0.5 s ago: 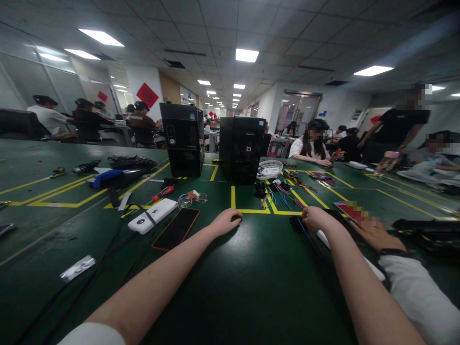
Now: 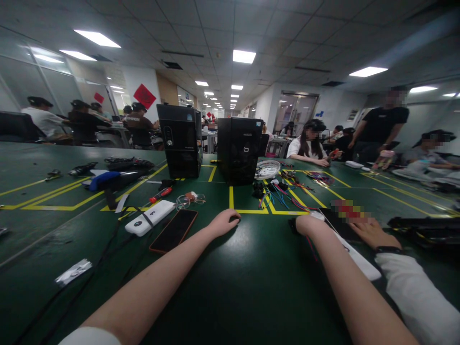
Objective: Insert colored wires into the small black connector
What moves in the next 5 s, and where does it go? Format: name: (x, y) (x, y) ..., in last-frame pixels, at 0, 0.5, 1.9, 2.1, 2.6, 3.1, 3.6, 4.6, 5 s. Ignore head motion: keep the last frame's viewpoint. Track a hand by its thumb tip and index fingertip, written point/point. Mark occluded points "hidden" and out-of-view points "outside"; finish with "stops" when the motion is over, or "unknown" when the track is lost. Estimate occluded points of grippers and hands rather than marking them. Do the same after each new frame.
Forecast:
black connector with colored wires: (294, 224) (293, 225) (236, 219) stops
left hand: (239, 220)/(242, 219) (239, 220)/(242, 219) (230, 208)/(233, 208) (230, 207)/(231, 202) (229, 207)/(230, 202) (229, 208)/(232, 204) stops

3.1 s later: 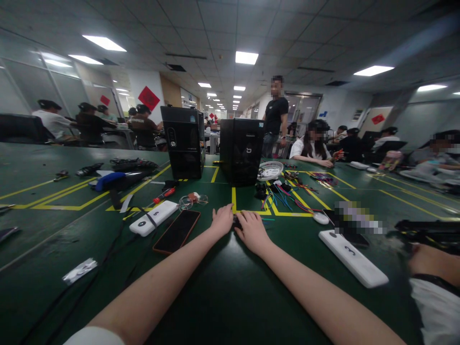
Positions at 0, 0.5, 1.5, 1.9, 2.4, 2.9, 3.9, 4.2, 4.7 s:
left hand: (231, 209)/(234, 205) (231, 210)/(234, 206) (232, 210)/(235, 206) (232, 208)/(236, 206) (236, 211)/(241, 216) (235, 211)/(240, 218) (235, 211)/(242, 215) (235, 225)/(242, 213) (235, 225)/(237, 217)

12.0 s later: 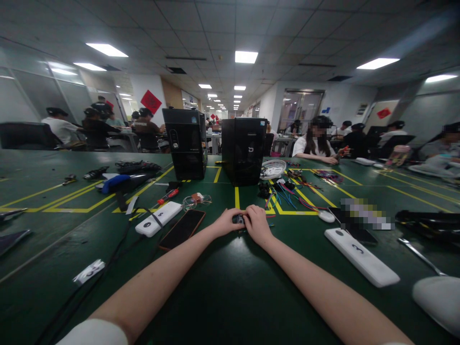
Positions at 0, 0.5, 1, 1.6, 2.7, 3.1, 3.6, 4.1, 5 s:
black connector with colored wires: (243, 220) (241, 216) (244, 218) (243, 220) (298, 222) (304, 226) stops
left hand: (244, 225)/(246, 214) (241, 220)/(240, 212) (241, 221)/(240, 208) (230, 204)/(236, 204) (238, 209)/(242, 207) (238, 210)/(243, 208) stops
right hand: (247, 216)/(245, 217) (243, 224)/(241, 224) (250, 232)/(247, 230) (248, 223)/(245, 221) (300, 224)/(307, 222) (308, 212)/(308, 212) (309, 215)/(309, 215) (308, 220)/(302, 218) (320, 220)/(313, 218)

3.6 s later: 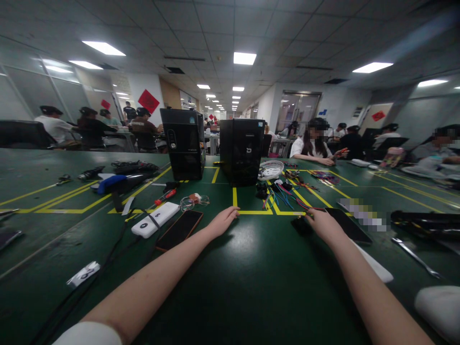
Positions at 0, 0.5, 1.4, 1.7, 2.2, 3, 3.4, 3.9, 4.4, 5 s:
black connector with colored wires: (301, 226) (301, 226) (304, 227) (305, 227) (306, 227) (296, 225) (239, 227) stops
right hand: (306, 215)/(305, 216) (305, 221)/(299, 218) (317, 221)/(310, 219) (314, 222)/(308, 222) (314, 216)/(310, 215) (302, 222)/(299, 227) (247, 223)/(244, 225) (244, 226)/(234, 218) (242, 226)/(235, 221) (242, 228)/(236, 223)

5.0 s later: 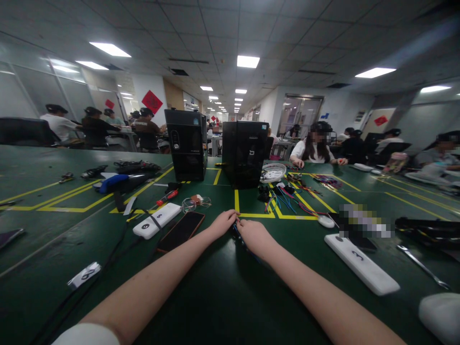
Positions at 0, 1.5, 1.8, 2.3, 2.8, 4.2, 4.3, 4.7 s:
left hand: (236, 214)/(242, 216) (237, 215)/(240, 220) (236, 215)/(240, 218) (238, 217)/(242, 217) (237, 219)/(241, 215) (243, 232)/(244, 222) stops

